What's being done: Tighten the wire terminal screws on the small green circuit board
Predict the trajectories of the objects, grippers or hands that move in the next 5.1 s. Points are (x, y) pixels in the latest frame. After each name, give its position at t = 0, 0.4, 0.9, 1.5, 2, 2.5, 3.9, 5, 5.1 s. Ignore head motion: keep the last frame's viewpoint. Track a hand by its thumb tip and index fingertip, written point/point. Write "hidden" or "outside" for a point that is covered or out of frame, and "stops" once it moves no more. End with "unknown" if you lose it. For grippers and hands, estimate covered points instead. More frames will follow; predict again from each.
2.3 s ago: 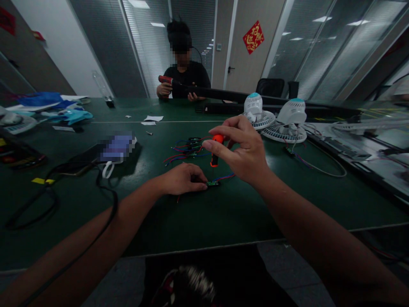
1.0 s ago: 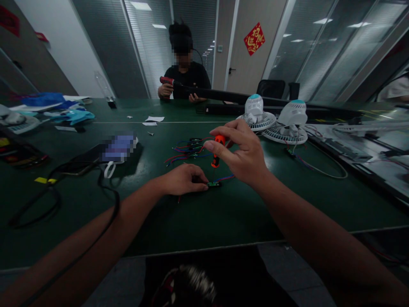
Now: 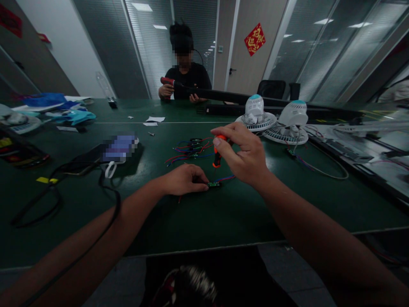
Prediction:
right hand: (217, 141)/(209, 136) (209, 144)/(208, 137) (214, 142)/(208, 133) (219, 140)/(211, 133) (209, 145)/(215, 137) (215, 141)/(213, 135) (210, 145)/(210, 137) (219, 141)/(211, 136) (213, 143)/(210, 136)

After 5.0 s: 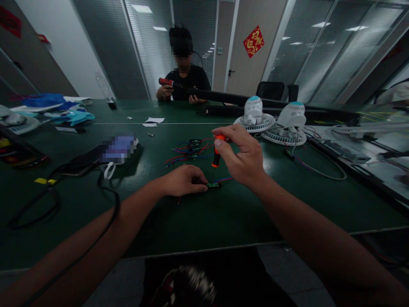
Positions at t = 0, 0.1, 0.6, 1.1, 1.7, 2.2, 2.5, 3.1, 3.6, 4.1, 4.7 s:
right hand: (219, 142)/(210, 137) (212, 144)/(209, 137) (210, 144)/(209, 135) (214, 143)/(209, 134) (209, 148)/(207, 136) (213, 145)/(209, 134) (216, 144)/(209, 133) (208, 146)/(208, 135) stops

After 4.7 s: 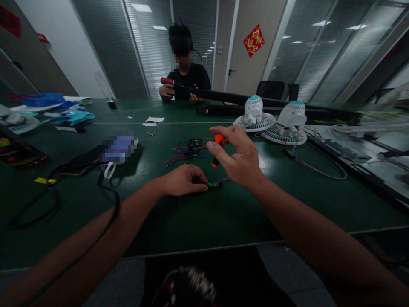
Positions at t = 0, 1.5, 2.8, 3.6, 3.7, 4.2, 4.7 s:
right hand: (212, 145)/(209, 133) (211, 146)/(208, 134) (211, 147)/(212, 132) (208, 148)/(213, 136) (209, 148)/(213, 135) (211, 146)/(210, 133) (206, 151)/(209, 136)

